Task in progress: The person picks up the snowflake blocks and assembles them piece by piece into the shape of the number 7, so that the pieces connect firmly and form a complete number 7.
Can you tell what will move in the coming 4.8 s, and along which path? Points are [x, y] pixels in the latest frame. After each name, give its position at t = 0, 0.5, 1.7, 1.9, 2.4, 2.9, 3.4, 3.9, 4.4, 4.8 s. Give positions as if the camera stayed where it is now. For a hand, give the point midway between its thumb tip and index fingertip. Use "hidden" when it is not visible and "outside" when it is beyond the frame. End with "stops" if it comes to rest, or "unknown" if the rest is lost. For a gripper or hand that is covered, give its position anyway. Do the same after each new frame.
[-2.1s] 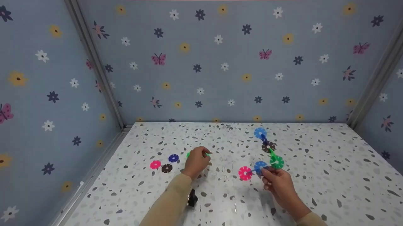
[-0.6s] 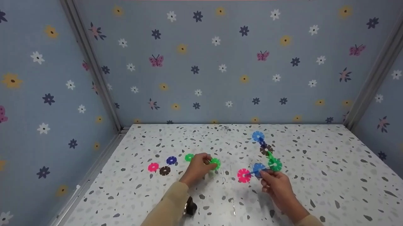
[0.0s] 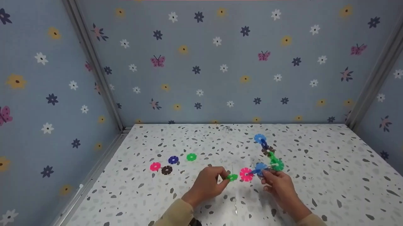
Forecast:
light green snowflake block: [232, 178] [233, 179] [238, 178] [240, 179] [239, 183] [239, 183] [241, 177] [242, 173] [241, 174] [238, 175]
light green snowflake block: [191, 157] [191, 157] [191, 157] [191, 157] [192, 157] [195, 158] [219, 167] [232, 175] [231, 176] [229, 177]
left hand: [224, 176] [226, 179] [225, 172] [212, 164] [189, 154] [191, 155] [213, 164] [226, 171] stops

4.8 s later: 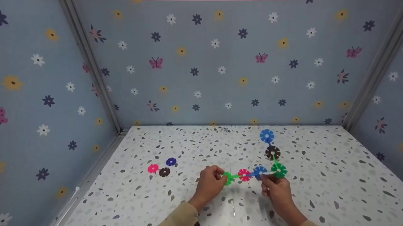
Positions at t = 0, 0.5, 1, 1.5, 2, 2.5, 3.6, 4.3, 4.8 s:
multicolored snowflake block chain: [260, 173] [265, 174] [264, 176] [263, 175] [263, 174] [264, 159] [266, 162] [271, 163] [268, 165]
light green snowflake block: [236, 176] [240, 176] [241, 175] [239, 177] [241, 180] [248, 179] [250, 180] [249, 176] [248, 174]
light green snowflake block: [227, 179] [229, 178] [230, 179] [229, 179] [232, 182] [241, 187] [243, 187] [242, 180] [238, 178]
dark blue snowflake block: [171, 162] [171, 162] [171, 162] [171, 162] [171, 162] [171, 162] [174, 161] [212, 173] [225, 184]
left hand: [221, 172] [223, 171] [224, 171] [223, 172] [226, 176] [234, 182] [169, 157] [206, 169] [218, 183]
right hand: [258, 171] [261, 173] [260, 174] [259, 173] [260, 171] [248, 170] [251, 172] [251, 169] [249, 169]

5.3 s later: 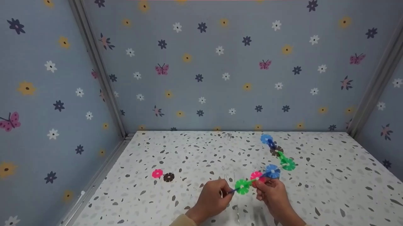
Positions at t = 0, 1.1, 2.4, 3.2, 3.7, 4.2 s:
multicolored snowflake block chain: [272, 172] [277, 172] [282, 170] [280, 171] stops
light green snowflake block: [251, 183] [256, 183] [259, 179] [257, 179] stops
light green snowflake block: [242, 187] [247, 188] [251, 183] [248, 183] [247, 185] [248, 187]
dark blue snowflake block: [232, 191] [239, 192] [242, 187] [239, 186] [238, 190] [240, 192]
dark brown snowflake block: [169, 177] [169, 177] [178, 178] [227, 191] [231, 193] [233, 196]
left hand: [227, 189] [199, 176] [176, 174] [222, 185] [226, 186] [228, 189]
right hand: [252, 176] [258, 177] [261, 173] [260, 173] stops

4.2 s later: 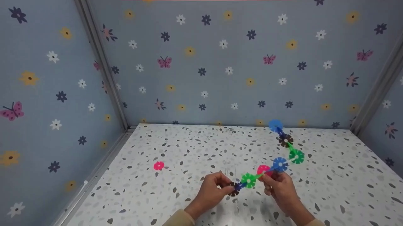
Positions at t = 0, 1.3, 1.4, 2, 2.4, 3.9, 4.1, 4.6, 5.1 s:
multicolored snowflake block chain: [280, 165] [278, 166] [278, 166] [278, 168] [280, 168] [285, 167] [283, 168] [284, 169] [278, 151]
light green snowflake block: [257, 176] [257, 178] [256, 179] [257, 180] [258, 179] [263, 172] [261, 173] [262, 175] [263, 169]
light green snowflake block: [248, 181] [249, 183] [249, 184] [249, 185] [250, 183] [254, 175] [252, 176] [254, 179] [257, 175]
dark blue snowflake block: [241, 185] [241, 188] [241, 189] [241, 190] [242, 188] [246, 178] [245, 180] [247, 182] [252, 183]
dark brown snowflake block: [234, 189] [233, 192] [233, 193] [234, 194] [235, 192] [237, 180] [236, 182] [238, 185] [246, 189]
pink snowflake block: [159, 166] [159, 165] [159, 166] [159, 165] [171, 166] [226, 183] [225, 185] [230, 188] [240, 198]
left hand: [228, 183] [155, 154] [154, 158] [155, 163] [166, 161] [218, 182] [219, 184] [222, 187] [235, 198]
right hand: [259, 170] [259, 171] [258, 172] [258, 174] [259, 173] [263, 168] [262, 169] [262, 170] [263, 160]

